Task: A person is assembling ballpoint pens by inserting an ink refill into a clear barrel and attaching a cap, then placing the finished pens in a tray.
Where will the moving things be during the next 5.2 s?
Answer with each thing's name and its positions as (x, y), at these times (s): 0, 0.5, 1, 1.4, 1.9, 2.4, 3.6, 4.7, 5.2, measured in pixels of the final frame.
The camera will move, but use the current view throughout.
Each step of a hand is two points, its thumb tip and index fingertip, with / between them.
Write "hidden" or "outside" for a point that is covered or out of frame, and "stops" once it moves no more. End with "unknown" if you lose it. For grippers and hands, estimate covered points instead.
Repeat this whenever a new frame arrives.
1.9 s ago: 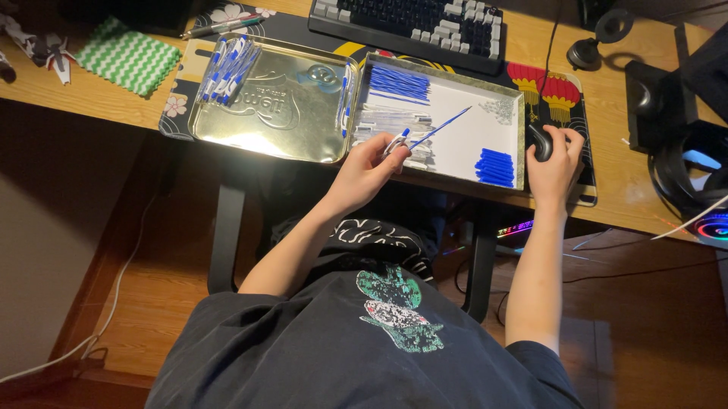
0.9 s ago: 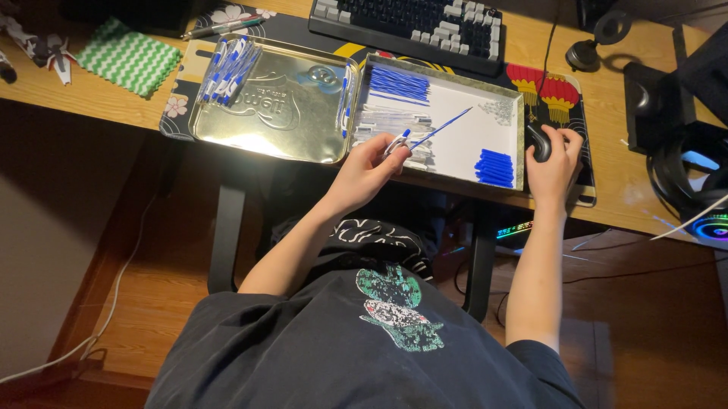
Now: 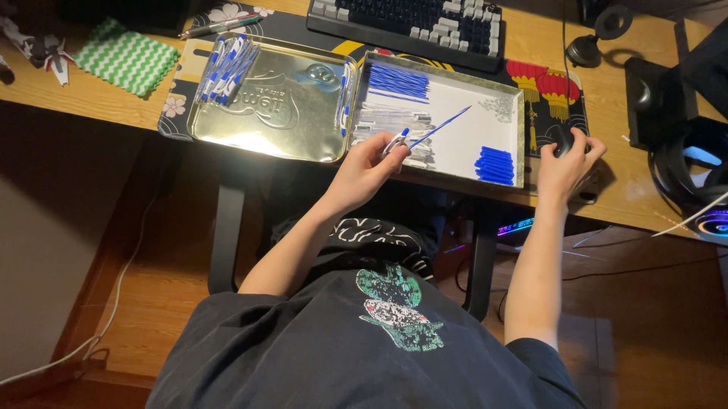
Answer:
black computer mouse: (562, 141) (540, 140) (538, 137) (539, 138) (539, 138) (539, 141) (553, 140) (565, 140) (565, 141)
right hand: (555, 146)/(569, 133) (535, 146)/(545, 126) (533, 141)/(545, 122) (533, 143)/(544, 124) (534, 143)/(544, 123) (533, 146)/(544, 125) (545, 148)/(562, 132) (558, 146)/(570, 133) (557, 146)/(570, 133)

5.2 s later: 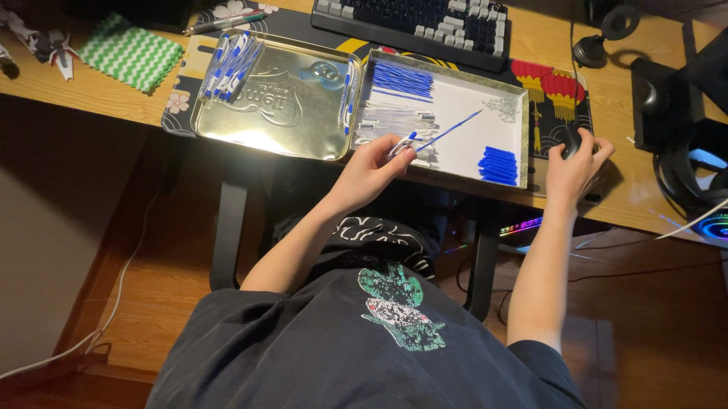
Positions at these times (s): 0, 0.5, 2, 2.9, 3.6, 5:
black computer mouse: (570, 141) (547, 145) (555, 132) (559, 149) stops
blue ink refill: (448, 131) (449, 132) (447, 130) (467, 181) (446, 189) (561, 159)
clear pen barrel with white clip: (402, 145) (401, 147) (401, 145) (412, 150) (407, 147) (425, 191)
blue pen plunger cap: (412, 135) (412, 136) (412, 135) (418, 137) (390, 131) (510, 151)
left hand: (412, 153)/(406, 164) (413, 153)/(411, 163) (411, 151)/(408, 163) (419, 155)/(422, 149) (417, 152)/(408, 143) (435, 189)/(445, 165)
right hand: (562, 147)/(575, 134) (541, 152)/(553, 132) (545, 137)/(572, 114) (452, 171)/(440, 169) (432, 178)/(422, 167) (529, 141)/(522, 151)

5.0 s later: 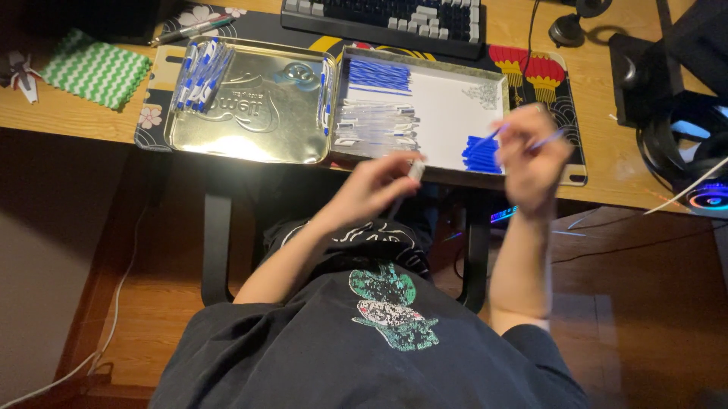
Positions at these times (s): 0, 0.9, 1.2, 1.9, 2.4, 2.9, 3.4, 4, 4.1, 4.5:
blue ink refill: (537, 144) (490, 124) (488, 139) (460, 108) (426, 82) (391, 111) (464, 60) (479, 66) (480, 67) (486, 70)
clear pen barrel with white clip: (406, 186) (331, 130) (343, 128) (432, 89) (422, 101) (378, 127) hidden hidden hidden hidden
blue ink refill: hidden hidden hidden (409, 128) (342, 76) (317, 68) (368, 96) (377, 70) (374, 76) hidden
left hand: (416, 183)/(423, 159) (308, 103)/(301, 93) (305, 102)/(305, 94) (390, 149)/(400, 149) (337, 117)/(343, 113) (308, 107)/(318, 105) (343, 117)/(350, 116) (339, 86)/(341, 85) (356, 80)/(350, 84) (359, 76)/(351, 72)
right hand: (503, 129)/(498, 139) (473, 142)/(472, 141) (473, 162)/(472, 154) (409, 105)/(415, 101) (411, 94)/(398, 72) (368, 127)/(373, 121) (414, 54)/(407, 57) (498, 90)/(498, 96) (490, 94)/(496, 92) (485, 72)/(480, 82)

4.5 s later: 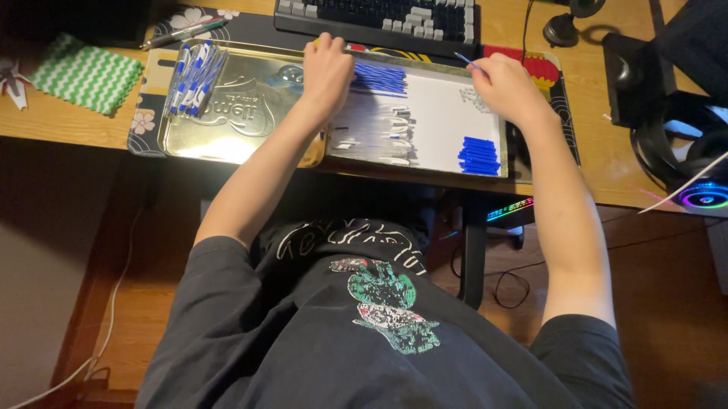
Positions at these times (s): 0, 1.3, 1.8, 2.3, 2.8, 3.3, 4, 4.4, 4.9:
blue ink refill: (478, 67) (542, 76) (493, 106) (449, 133) (438, 155) (422, 165) (429, 158) (442, 141) (463, 153)
clear pen barrel with white clip: hidden (215, 69) (342, 114) (380, 137) (385, 133) (375, 139) (386, 147) (383, 150) (406, 158)
blue pen plunger cap: hidden hidden hidden (339, 130) (397, 120) (369, 110) (377, 123) (390, 124) (423, 144)
left hand: (351, 74)/(343, 70) (221, 79)/(228, 79) (358, 118)/(367, 87) (373, 140)/(374, 130) (391, 146)/(383, 138) (384, 136)/(382, 119) (394, 148)/(388, 129) (392, 147)/(385, 133) (411, 165)/(408, 149)
right hand: (476, 70)/(472, 79) (537, 82)/(527, 104) (477, 109)/(459, 100) (428, 132)/(418, 136) (420, 149)/(394, 145) (396, 145)/(384, 139) (401, 144)/(391, 137) (432, 131)/(412, 125) (423, 137)/(420, 133)

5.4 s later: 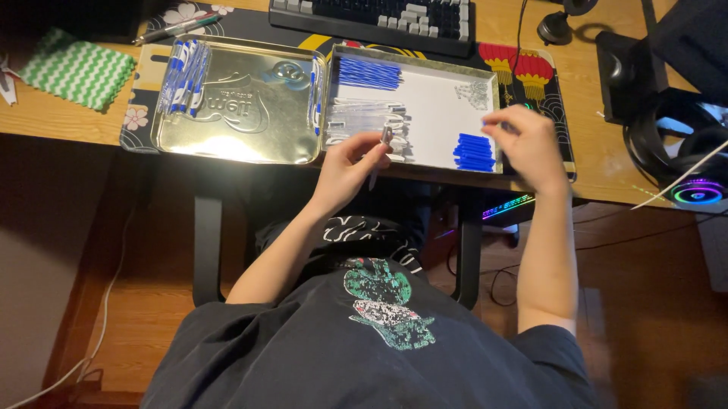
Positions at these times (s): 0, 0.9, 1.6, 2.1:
blue ink refill: hidden hidden (463, 141) (591, 65)
clear pen barrel with white clip: (380, 153) (372, 149) (435, 126) (532, 42)
blue pen plunger cap: (490, 123) (470, 138) hidden hidden
blue ink refill: hidden hidden (403, 143) (419, 126)
left hand: (387, 148)/(390, 137) (368, 136)/(364, 105) (391, 151)/(395, 152) (397, 156)/(402, 161)
right hand: (481, 128)/(481, 123) (453, 150)/(451, 145) (414, 138)/(416, 126) (537, 34)/(532, 21)

